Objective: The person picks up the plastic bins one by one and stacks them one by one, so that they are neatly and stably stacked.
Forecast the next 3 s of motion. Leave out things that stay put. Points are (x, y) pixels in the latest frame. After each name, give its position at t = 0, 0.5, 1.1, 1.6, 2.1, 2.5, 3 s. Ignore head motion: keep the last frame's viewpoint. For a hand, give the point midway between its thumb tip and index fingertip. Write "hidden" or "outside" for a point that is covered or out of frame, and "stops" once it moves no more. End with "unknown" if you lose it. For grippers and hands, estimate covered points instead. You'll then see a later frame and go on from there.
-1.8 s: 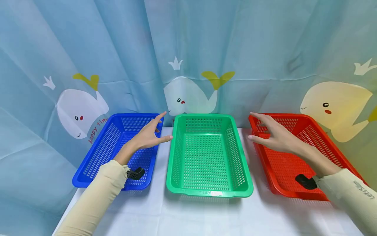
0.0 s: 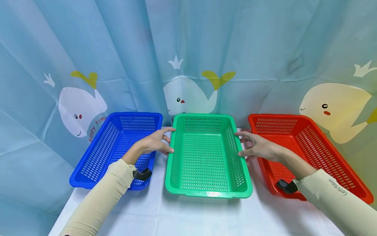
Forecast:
green plastic basket: (206, 156) (207, 156) (206, 156) (208, 151) (210, 146) (209, 145) (200, 142)
left hand: (182, 140) (183, 141) (183, 142) (182, 137) (180, 131) (178, 131) (168, 126)
right hand: (243, 144) (243, 145) (244, 146) (248, 141) (253, 135) (254, 134) (246, 130)

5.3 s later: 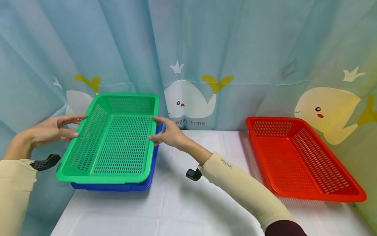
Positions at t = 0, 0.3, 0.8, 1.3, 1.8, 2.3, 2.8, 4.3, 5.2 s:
green plastic basket: (115, 139) (118, 142) (120, 148) (121, 150) stops
left hand: (89, 125) (94, 130) (98, 135) (101, 137) (102, 137) (102, 138) (102, 139) (101, 137) (101, 142)
right hand: (158, 127) (158, 132) (159, 137) (159, 139) (160, 139) (160, 140) (160, 140) (159, 139) (161, 143)

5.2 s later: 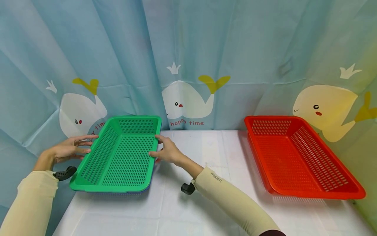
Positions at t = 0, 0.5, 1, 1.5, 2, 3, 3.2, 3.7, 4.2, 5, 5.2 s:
green plastic basket: (122, 154) (122, 154) (126, 154) (137, 155) (150, 155) (180, 155) (186, 155) (197, 156) stops
blue plastic basket: (113, 193) (113, 193) (116, 192) (130, 193) (146, 193) (177, 195) (184, 195) (196, 196) stops
left hand: (101, 144) (101, 145) (105, 145) (115, 145) (128, 146) (157, 144) (163, 144) (173, 144) (175, 144) (174, 132) (175, 125)
right hand: (159, 144) (160, 144) (162, 144) (174, 145) (187, 144) (218, 147) (224, 147) (235, 147) (236, 147) (242, 137) (244, 130)

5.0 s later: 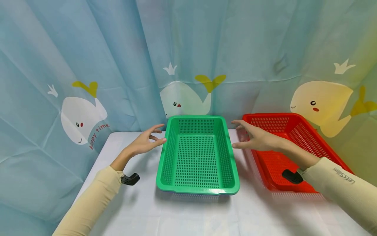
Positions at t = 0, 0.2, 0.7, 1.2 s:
left hand: (172, 132) (173, 125) (188, 117) (217, 114)
right hand: (239, 135) (241, 128) (253, 121) (286, 115)

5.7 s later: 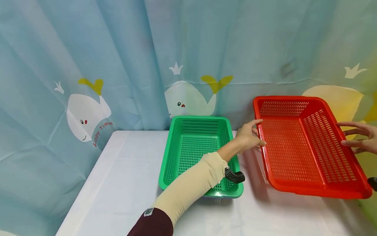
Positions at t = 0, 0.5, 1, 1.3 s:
red plastic basket: (305, 146) (307, 133) stops
left hand: (273, 132) (270, 118) stops

